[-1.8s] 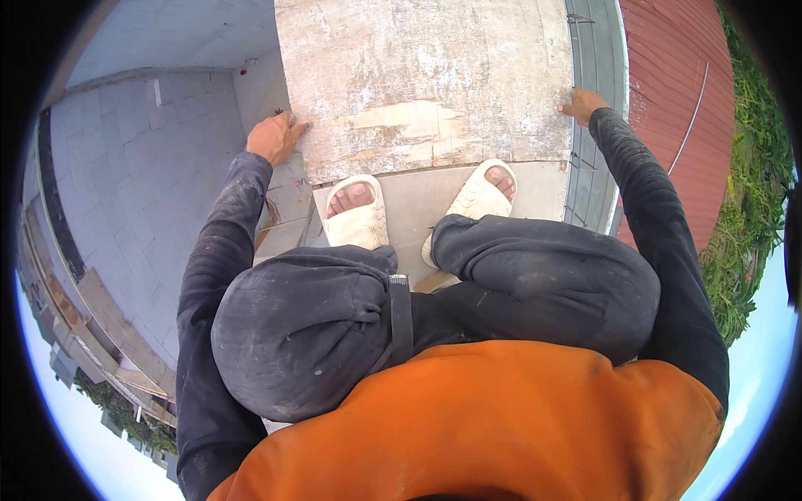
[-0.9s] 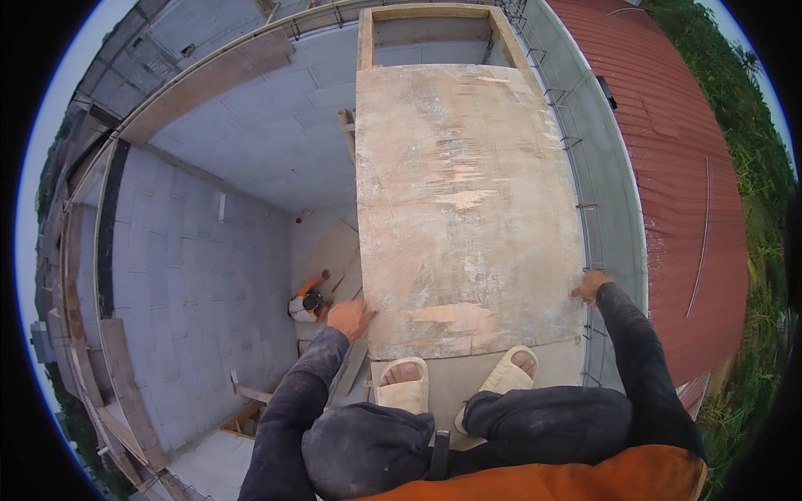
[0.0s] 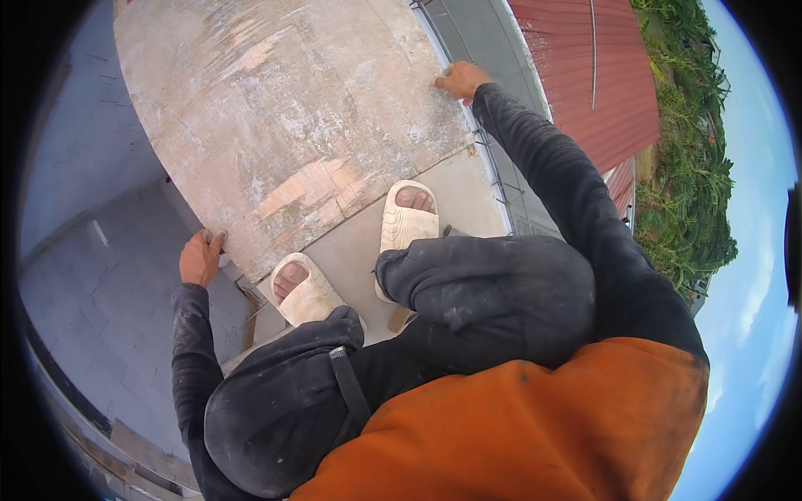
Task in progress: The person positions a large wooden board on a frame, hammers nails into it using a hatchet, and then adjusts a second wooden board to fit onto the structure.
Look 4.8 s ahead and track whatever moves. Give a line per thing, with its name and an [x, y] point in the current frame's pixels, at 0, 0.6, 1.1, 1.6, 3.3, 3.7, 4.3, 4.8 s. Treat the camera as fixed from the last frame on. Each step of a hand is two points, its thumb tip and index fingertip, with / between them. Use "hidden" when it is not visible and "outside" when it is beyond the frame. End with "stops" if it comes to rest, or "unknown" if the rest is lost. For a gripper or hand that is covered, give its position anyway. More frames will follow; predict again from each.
large worn plywood board: [278, 94] [299, 114] [293, 111] [295, 121] [300, 104] [326, 91] [327, 72] [338, 99]
left hand: [223, 231]/[212, 247] [229, 224]/[217, 233] [226, 226]/[218, 243] [222, 216]/[225, 233] unknown
right hand: [437, 82]/[456, 80] [435, 80]/[458, 81] [431, 70]/[460, 69] [432, 50]/[440, 58] outside [433, 21]/[435, 26] [433, 34]/[441, 31] [433, 40]/[438, 37]

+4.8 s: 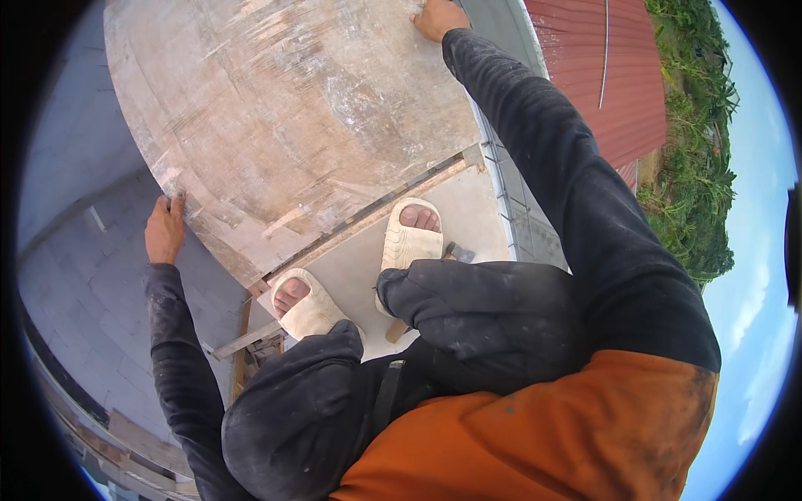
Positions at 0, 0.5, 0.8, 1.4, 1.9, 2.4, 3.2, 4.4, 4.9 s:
large worn plywood board: [282, 81] [287, 108] [302, 106] [279, 88] [299, 117] [279, 70] [263, 34] [261, 33] [280, 67]
left hand: [179, 194]/[173, 211] [178, 195]/[176, 215] [188, 189]/[181, 198] [180, 205]/[177, 218] [224, 257]/[226, 255] [233, 251]/[234, 251] [235, 258]/[235, 258] [228, 268]/[227, 270] [236, 279]/[236, 280]
right hand: [417, 15]/[426, 14] [424, 20]/[434, 14] [433, 19]/[449, 13] [416, 44]/[430, 33] [450, 59]/[466, 57] [463, 51]/[476, 53] [415, 19]/[431, 4] [399, 22]/outside [434, 54]/[448, 29]

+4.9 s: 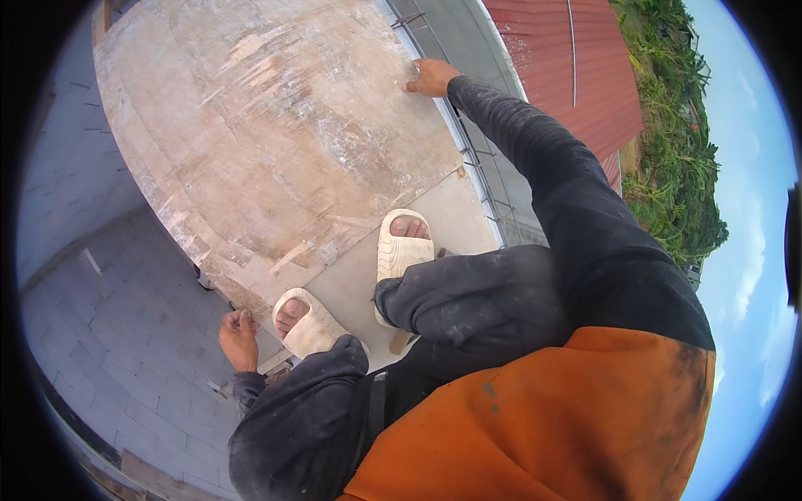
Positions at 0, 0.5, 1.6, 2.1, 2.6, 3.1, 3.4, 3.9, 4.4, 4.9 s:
large worn plywood board: [269, 113] [284, 150] [258, 74] [252, 86] [277, 111] [286, 136] [280, 133] [276, 128] stops
left hand: [246, 313]/[247, 314] [259, 317]/[255, 320] [267, 311]/[265, 306] [270, 318]/[268, 312] [268, 317]/[261, 310] [258, 317]/[256, 314] [259, 319]/[250, 311] [265, 323]/[258, 308] [266, 316]/[263, 310] [262, 313]/[261, 309]
right hand: [405, 86]/[415, 60] [408, 84]/[416, 61] [401, 56]/[425, 41] [397, 69]/[415, 49] [419, 73]/[442, 63] [403, 82]/[429, 73] [404, 85]/[426, 71] [422, 87]/[433, 72] [420, 93]/[433, 76] [424, 103]/[429, 87]

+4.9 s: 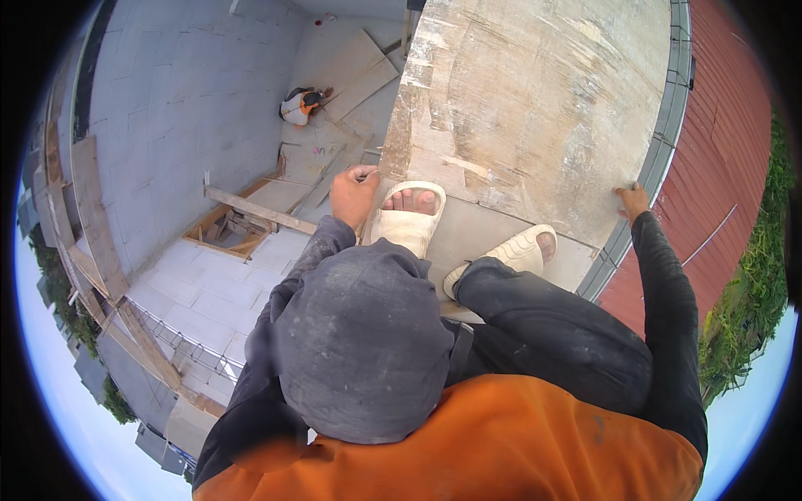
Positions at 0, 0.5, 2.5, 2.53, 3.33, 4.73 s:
large worn plywood board: [541, 88] [543, 88] [562, 59] [562, 58] [547, 46] [602, 78]
left hand: [372, 175]/[371, 171] [365, 166]/[364, 160] [389, 82]/[382, 59] [387, 83]/[380, 60] [386, 167]/[381, 146] [474, 104]/[542, 82]
right hand: [613, 186]/[622, 180] [618, 181]/[627, 177] [624, 148]/[629, 149] [624, 147]/[629, 148] [605, 184]/[636, 157] [590, 206]/[617, 171]

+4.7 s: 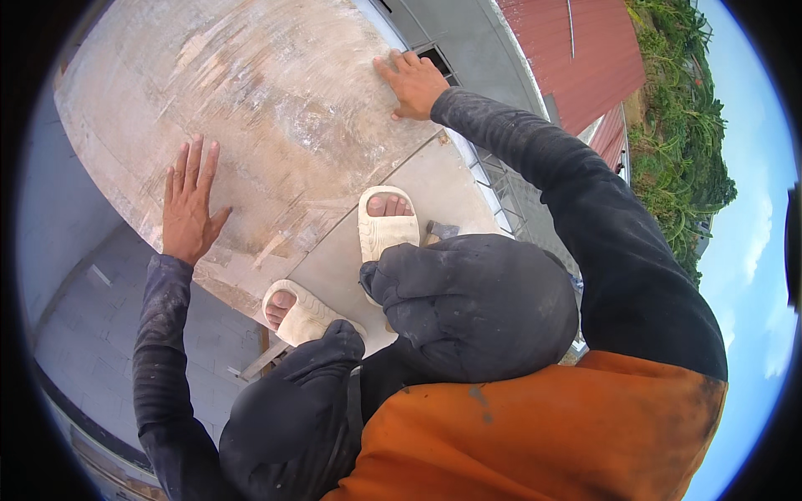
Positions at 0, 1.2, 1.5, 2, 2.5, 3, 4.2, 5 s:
few small metal nails: hidden [487, 318] [487, 318] [487, 318] [463, 295] [466, 290] [475, 285] [486, 237]
left hand: [222, 211]/[215, 144] [302, 147]/[366, 131] [312, 150]/[368, 129] [311, 183]/[366, 141] [319, 182]/[370, 148] [336, 164]/[377, 144] [338, 171]/[368, 139] [342, 165]/[362, 139]
right hand: [397, 111]/[376, 59] [438, 338]/[439, 340] [475, 318]/[479, 327] [461, 293]/[461, 290] [464, 302]/[466, 301] [462, 297]/[462, 294] [478, 287]/[481, 290] [479, 295]/[477, 297]

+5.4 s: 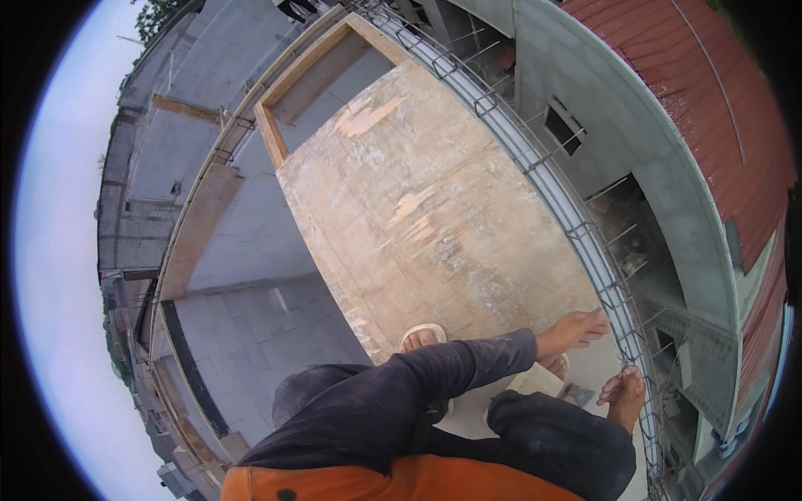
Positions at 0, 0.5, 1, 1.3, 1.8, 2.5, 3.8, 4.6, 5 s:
few small metal nails: [623, 372] [577, 322] [575, 315] [565, 314] [581, 278] [587, 398] hidden hidden hidden
left hand: [596, 316]/[603, 321] [574, 287]/[586, 300] [561, 280]/[571, 293] [558, 288]/[563, 294] [577, 274]/[580, 278] [529, 254]/[540, 248] [514, 281]/[502, 297] [517, 277]/[506, 294] [512, 275]/[500, 290]
right hand: [627, 371]/[619, 378] [577, 329]/[572, 332] [583, 321]/[579, 323] [589, 309]/[582, 313] [593, 283]/[585, 286] [592, 401]/[594, 402] [584, 249]/[582, 255] [583, 254]/[585, 257] [591, 262]/[589, 258]

